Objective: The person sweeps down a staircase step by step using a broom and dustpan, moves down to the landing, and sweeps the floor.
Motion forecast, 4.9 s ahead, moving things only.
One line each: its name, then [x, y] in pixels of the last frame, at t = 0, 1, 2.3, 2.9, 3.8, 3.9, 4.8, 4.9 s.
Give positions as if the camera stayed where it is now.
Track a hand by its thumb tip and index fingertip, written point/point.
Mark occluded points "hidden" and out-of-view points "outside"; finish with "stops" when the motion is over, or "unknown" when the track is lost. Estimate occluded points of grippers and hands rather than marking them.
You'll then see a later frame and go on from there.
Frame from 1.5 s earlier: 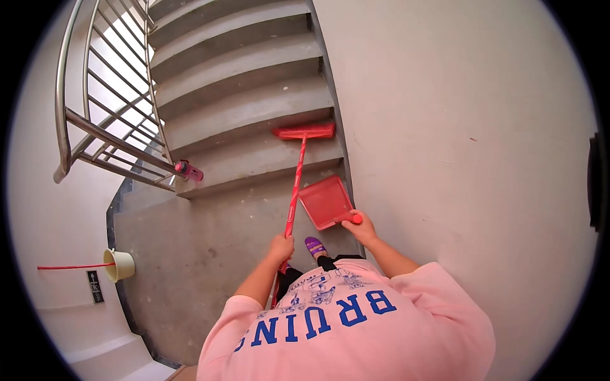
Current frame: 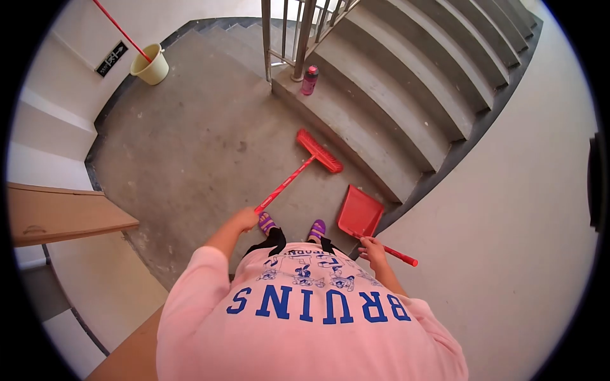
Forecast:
red broom: [289, 180] [248, 183] [233, 134] [156, 175] [211, 71] [210, 65] [157, 54] [164, 50]
left hand: [258, 217]/[258, 216] [178, 255]/[185, 238] [174, 172]/[174, 171] [109, 228]/[109, 229] [156, 83]/[156, 84] [155, 73]/[155, 75] [125, 56]/[124, 56] [130, 60]/[129, 59]
right hand: [363, 238]/[363, 239] [229, 226]/[223, 213] [226, 173]/[224, 169] [166, 217]/[163, 213] [205, 108]/[205, 108] [203, 104]/[203, 105] [163, 94]/[158, 94] [169, 87]/[165, 87]

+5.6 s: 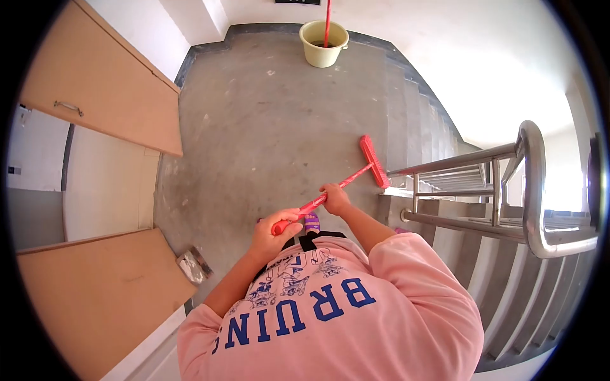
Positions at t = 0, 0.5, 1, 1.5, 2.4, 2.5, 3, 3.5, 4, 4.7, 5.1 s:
red broom: [345, 182] [270, 191] [222, 200] [231, 172] [134, 231] [127, 221] [145, 163] [155, 191] [161, 269] [113, 238] [119, 217]
left hand: [299, 226]/[296, 220] [211, 251]/[209, 250] [180, 276]/[173, 280] [195, 240]/[192, 243] [107, 279]/[113, 287] [101, 271]/[106, 278] [130, 211]/[130, 212] [148, 244]/[148, 244] [166, 324]/[166, 325] [118, 271]/[117, 273] [123, 246]/[120, 247]
right hand: [322, 199]/[322, 190] [252, 215]/[249, 207] [223, 232]/[218, 226] [241, 201]/[233, 195] [166, 260]/[161, 257] [160, 250]/[155, 249] [177, 188]/[172, 188] [189, 211]/[188, 211] [201, 279]/[201, 280] [146, 244]/[143, 248] [151, 222]/[148, 224]

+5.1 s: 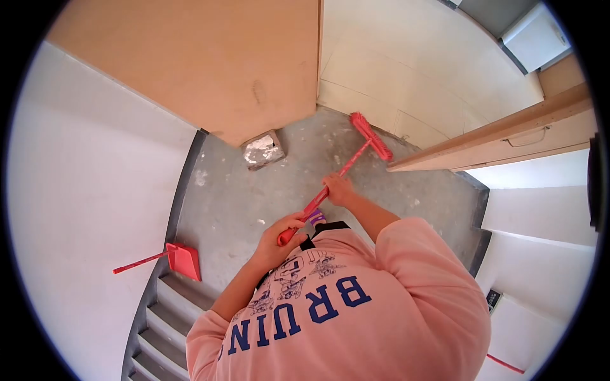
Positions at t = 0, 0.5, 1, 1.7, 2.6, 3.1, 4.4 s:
red broom: [347, 167] [310, 190] [295, 188] [311, 169] [251, 262] [197, 303] [206, 340]
left hand: [304, 238]/[303, 226] [260, 263]/[254, 255] [245, 283]/[240, 273] [275, 250]/[272, 245] [197, 356]/[192, 317] [193, 301]/[207, 295] [212, 312]/[215, 312]
right hand: [327, 191]/[326, 185] [285, 218]/[285, 213] [274, 221]/[274, 216] [299, 198]/[296, 196] [254, 266]/[249, 264] [193, 327]/[190, 321] [193, 337]/[188, 333]

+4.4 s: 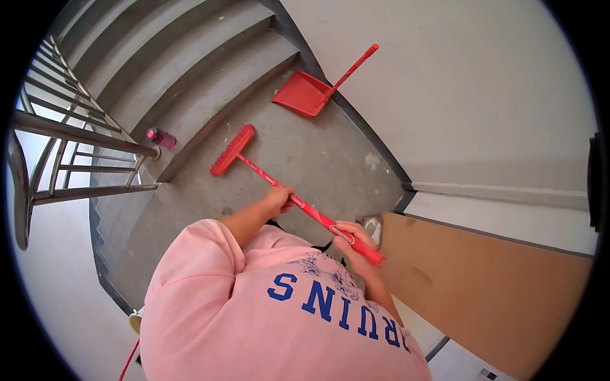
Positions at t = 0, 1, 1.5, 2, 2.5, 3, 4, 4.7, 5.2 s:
red broom: [270, 179] [227, 200] [215, 208] [275, 193] [363, 214] [344, 195] [341, 86] [363, 99] [360, 179]
red long-handled dustpan: [305, 94] [305, 94] [305, 94] [305, 94] [305, 94] [305, 94] [308, 89] [340, 110] [353, 188]
left hand: [294, 190]/[293, 195] [262, 193]/[260, 202] [239, 201]/[239, 207] [296, 196]/[295, 204] [371, 223]/[365, 230] [352, 198]/[347, 206] [370, 54]/[360, 46] [401, 117]/[399, 112] [395, 218]/[396, 209]
right hand: [336, 241]/[338, 228] [319, 231]/[325, 218] [288, 226]/[286, 217] [359, 243]/[359, 234] [420, 282]/[422, 277] [417, 259]/[419, 253] [384, 123]/[382, 121] [383, 131]/[379, 131] [360, 196]/[362, 189]

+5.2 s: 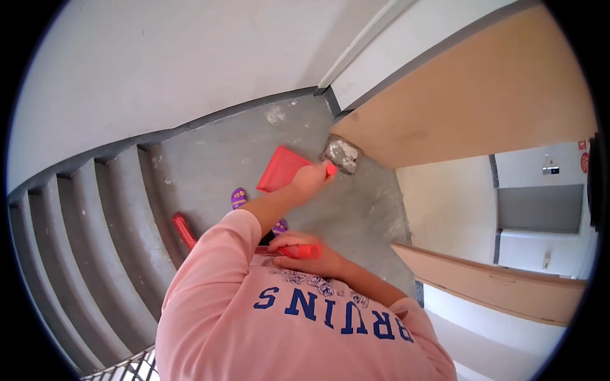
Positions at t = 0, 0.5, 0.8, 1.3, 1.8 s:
red broom: [262, 250] [236, 252] [217, 259] [207, 263] [196, 228]
red long-handled dustpan: [286, 171] [289, 178] [280, 183] stops
left hand: [333, 177]/[325, 169] [361, 188]/[358, 178] [338, 196]/[336, 188] [225, 238]/[231, 240] [221, 211]/[224, 214]
right hand: [278, 262]/[273, 251] [300, 268]/[295, 258] [300, 267]/[293, 258] [273, 271]/[267, 265] [263, 218]/[258, 212]

